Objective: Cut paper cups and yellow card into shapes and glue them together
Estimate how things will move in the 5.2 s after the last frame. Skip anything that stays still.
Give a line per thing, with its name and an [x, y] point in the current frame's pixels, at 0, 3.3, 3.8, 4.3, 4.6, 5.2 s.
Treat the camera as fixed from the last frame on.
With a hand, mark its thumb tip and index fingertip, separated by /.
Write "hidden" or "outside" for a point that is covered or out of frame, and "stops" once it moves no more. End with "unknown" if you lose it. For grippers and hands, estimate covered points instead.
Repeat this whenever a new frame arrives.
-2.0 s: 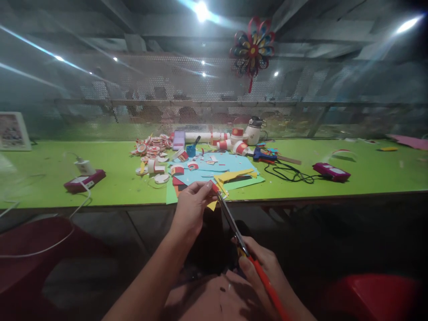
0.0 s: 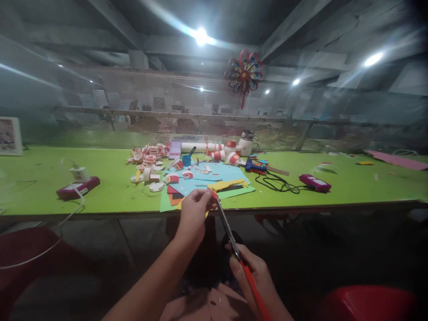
small red and white paper cup piece: [214, 195] [228, 230] [222, 222] [204, 193] [207, 196] [211, 198]
left hand: [215, 189]/[213, 196] [236, 229]/[230, 239] [223, 218]/[223, 225] [204, 189]/[203, 192] [206, 191]/[206, 195] [210, 193]/[209, 198]

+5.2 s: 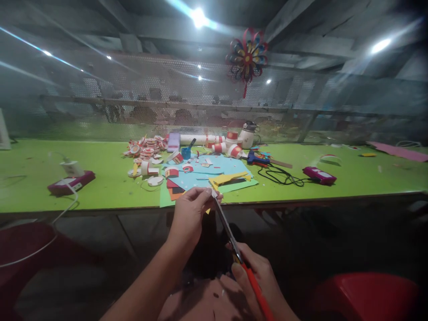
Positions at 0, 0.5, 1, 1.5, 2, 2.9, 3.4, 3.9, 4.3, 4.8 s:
scissors with red and yellow handles: [237, 252] [238, 254] [239, 254] [240, 254] [242, 253] [245, 256] stops
left hand: [213, 188]/[213, 193] [215, 188]/[215, 193] [215, 189]/[215, 194] [216, 190]/[216, 195] [221, 188]/[221, 192] [221, 191]/[219, 197] [222, 191]/[219, 196] [223, 195]/[220, 200] stops
right hand: [232, 263]/[225, 254] [232, 262]/[226, 253] [232, 262]/[226, 252] [231, 261]/[226, 252] [233, 257]/[229, 252] [245, 263]/[230, 259] stops

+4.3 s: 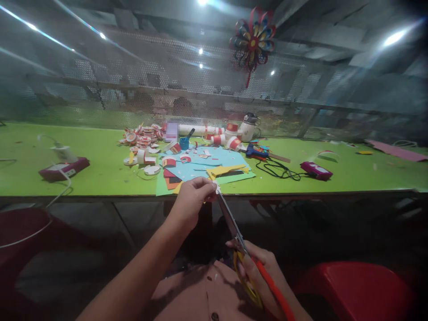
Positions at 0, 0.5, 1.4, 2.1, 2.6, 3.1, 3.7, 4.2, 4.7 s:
right hand: [239, 253]/[227, 250] [240, 252]/[227, 248] [239, 252]/[227, 250] [232, 262]/[226, 252] [231, 249]/[225, 241] [231, 249]/[225, 241] [229, 250]/[224, 243] [234, 254]/[225, 245] [239, 258]/[228, 249]

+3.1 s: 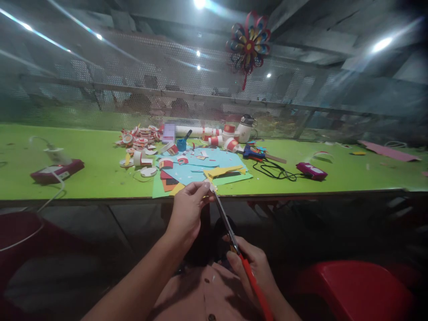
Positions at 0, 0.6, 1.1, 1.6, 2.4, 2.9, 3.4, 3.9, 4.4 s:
right hand: [228, 251]/[223, 243] [226, 252]/[222, 245] [231, 256]/[222, 247] [236, 259]/[226, 251] [234, 261]/[226, 251] [233, 260]/[226, 252] [233, 263]/[227, 249] [230, 259]/[223, 244] [229, 257]/[223, 246]

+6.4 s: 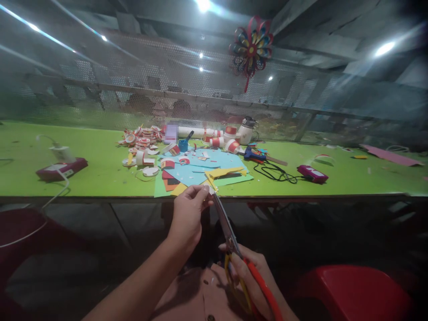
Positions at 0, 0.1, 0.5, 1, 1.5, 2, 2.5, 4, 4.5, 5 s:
small red and white paper cup piece: [211, 190] [211, 190] [211, 191] [211, 191] [210, 192] [209, 192] [210, 192] [210, 193] [201, 190] [209, 191]
right hand: [228, 252]/[219, 253] [228, 254]/[219, 250] [226, 256]/[222, 248] [226, 257]/[222, 246] [225, 256]/[221, 248] [228, 256]/[218, 257] [229, 260]/[221, 255] [225, 258]/[221, 248] stops

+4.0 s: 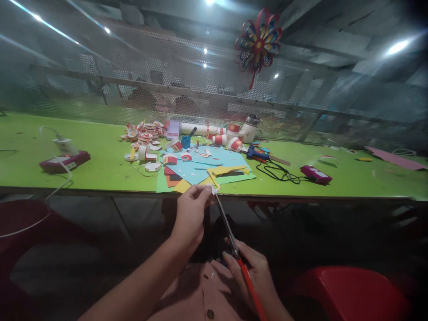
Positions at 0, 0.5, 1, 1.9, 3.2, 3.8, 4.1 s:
scissors with red and yellow handles: [235, 249] [238, 240] [236, 248] [241, 254] [240, 254] [241, 254] [238, 259]
small red and white paper cup piece: [213, 190] [204, 187] [212, 188] [213, 196] [213, 197] [213, 197] [210, 191]
right hand: [226, 255]/[222, 245] [229, 250]/[225, 243] [230, 257]/[223, 243] [233, 263]/[226, 253] [232, 264]/[224, 254] [233, 262]/[225, 255] [233, 267]/[224, 260]

